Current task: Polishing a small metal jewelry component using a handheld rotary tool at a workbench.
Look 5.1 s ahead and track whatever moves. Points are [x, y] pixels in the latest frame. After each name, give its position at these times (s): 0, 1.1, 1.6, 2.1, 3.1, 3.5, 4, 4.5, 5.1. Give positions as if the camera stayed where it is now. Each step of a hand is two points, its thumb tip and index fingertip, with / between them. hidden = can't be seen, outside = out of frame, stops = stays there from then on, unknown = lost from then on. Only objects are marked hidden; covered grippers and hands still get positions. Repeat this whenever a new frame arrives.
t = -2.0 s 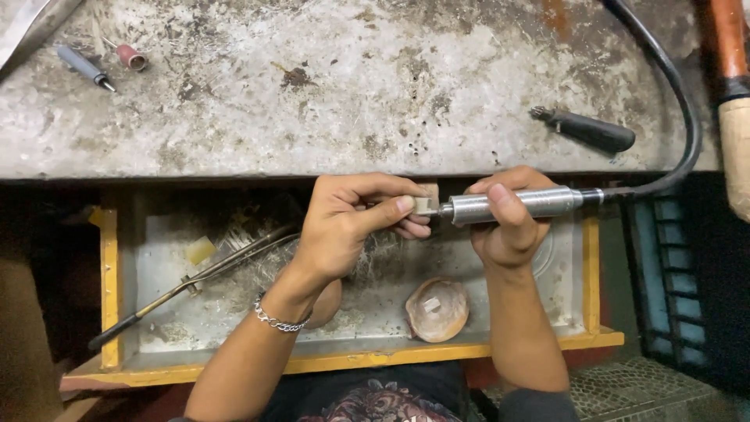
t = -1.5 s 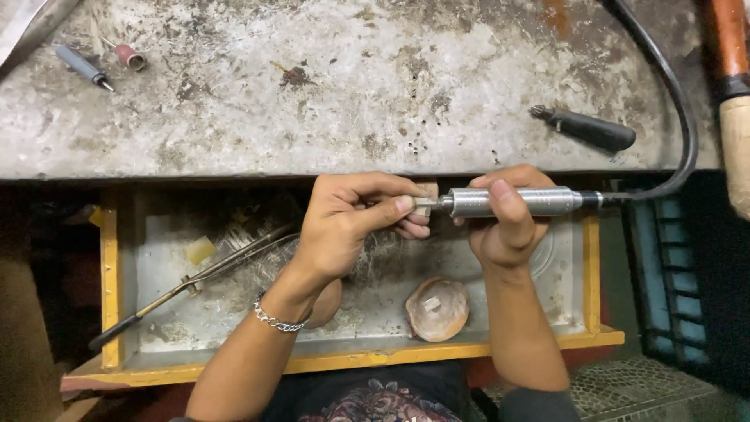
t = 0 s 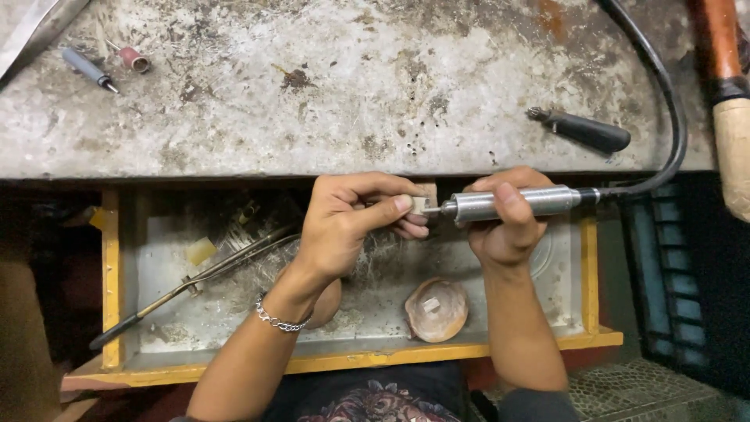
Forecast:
silver rotary tool handpiece: [516, 204] [531, 224] [510, 212] [507, 205] stops
left hand: [410, 202]/[421, 192] [405, 220]/[408, 196] [408, 205]/[416, 195] [409, 204]/[417, 187] [416, 222]/[418, 190] stops
right hand: [500, 186]/[480, 190] [522, 220]/[505, 205] [489, 202]/[491, 197] [486, 191]/[485, 189] [494, 188]/[489, 188] stops

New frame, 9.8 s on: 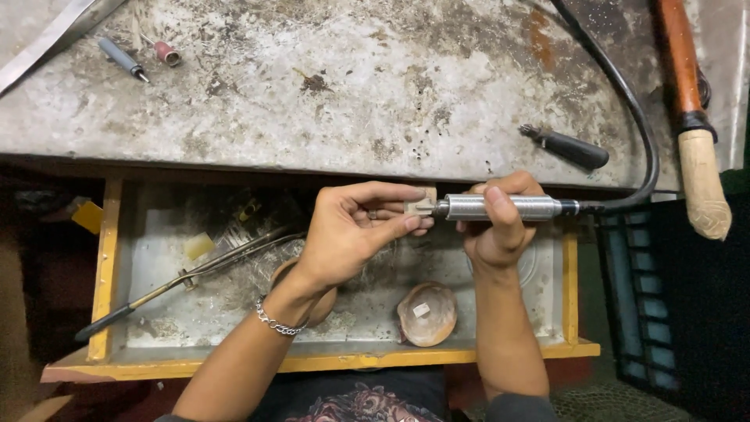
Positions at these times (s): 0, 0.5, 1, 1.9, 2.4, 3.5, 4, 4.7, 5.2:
right hand: [493, 192]/[491, 200] [487, 193]/[485, 200] [492, 192]/[490, 200] [494, 191]/[492, 201] [493, 192]/[492, 201] [494, 189]/[491, 201] [493, 189]/[489, 201] [494, 187]/[490, 201] [507, 185]/[499, 196]

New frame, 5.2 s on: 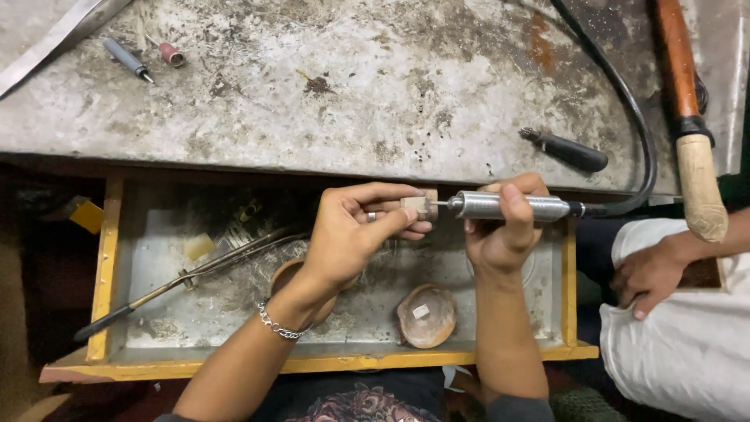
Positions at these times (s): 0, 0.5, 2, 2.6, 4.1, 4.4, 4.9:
right hand: [507, 188]/[500, 198] [491, 194]/[489, 206] [489, 195]/[490, 203] [487, 196]/[488, 204] [492, 195]/[488, 201] [521, 187]/[508, 198] [496, 189]/[491, 196]

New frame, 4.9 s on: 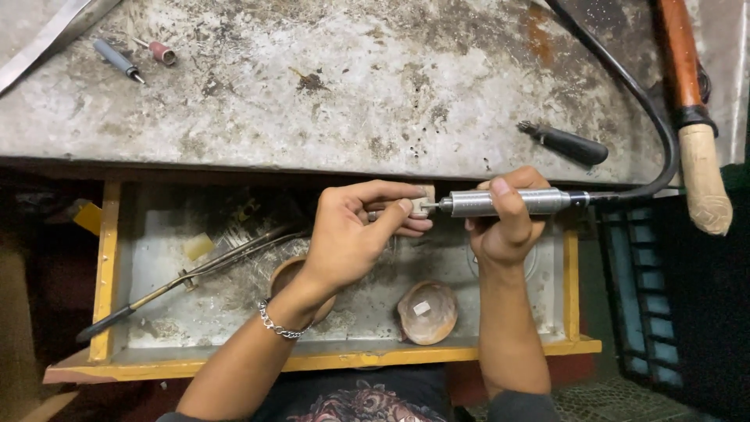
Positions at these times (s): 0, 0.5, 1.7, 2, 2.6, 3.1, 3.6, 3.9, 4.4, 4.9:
silver rotary tool handpiece: [507, 203] [528, 201] [494, 227] [490, 227] [505, 244] [504, 239] [503, 232] [505, 233] [504, 238] [501, 241]
small square metal jewelry piece: [418, 207] [419, 209] [379, 235] [383, 281] outside [382, 350] [324, 306] [302, 299] [327, 238] [395, 200]
left hand: [410, 203]/[425, 188] [409, 204]/[422, 192] [374, 251]/[371, 221] [381, 301]/[373, 252] outside [361, 338]/[379, 360] [310, 299]/[327, 319] [292, 294]/[303, 312] [326, 248]/[321, 226] [392, 208]/[390, 187]
right hand: [495, 184]/[489, 191] [534, 178]/[511, 185] [481, 234]/[457, 213] [477, 233]/[455, 213] [501, 249]/[468, 233] [501, 248]/[468, 228] [481, 255]/[469, 222] [484, 255]/[471, 225] [490, 254]/[472, 228] [488, 256]/[463, 230]

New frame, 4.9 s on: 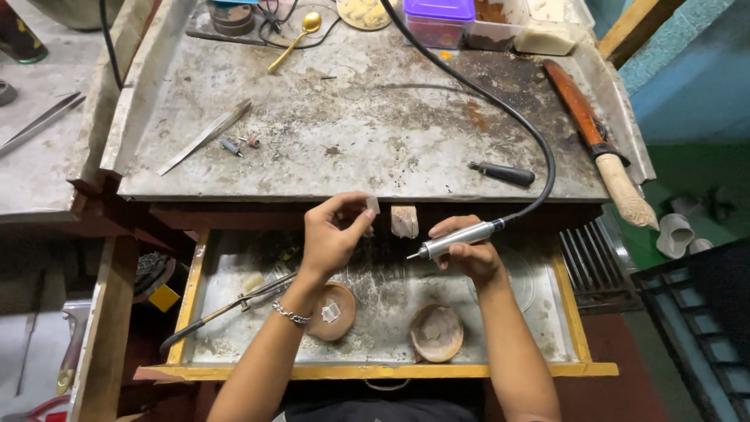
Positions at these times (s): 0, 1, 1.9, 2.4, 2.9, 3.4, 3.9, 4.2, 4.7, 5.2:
silver rotary tool handpiece: [458, 239] [470, 212] [466, 212] [466, 212] [468, 213] [469, 214] [472, 214] [472, 213] [471, 211] [466, 209]
small square metal jewelry piece: [373, 205] [393, 220] [397, 220] [398, 221] [401, 224] [402, 225] [401, 225] [401, 224] [402, 219] [400, 218]
left hand: [371, 211]/[369, 197] [389, 222]/[389, 211] [395, 220]/[394, 210] [395, 222]/[395, 211] [396, 226]/[397, 213] [397, 225]/[398, 212] stops
right hand: [450, 251]/[430, 235] [455, 203]/[454, 205] [450, 203]/[453, 205] [450, 203]/[453, 206] [452, 203]/[453, 207] [451, 205]/[453, 209] [458, 204]/[457, 211] [459, 204]/[457, 209] [457, 201]/[457, 206] [453, 198]/[458, 200]

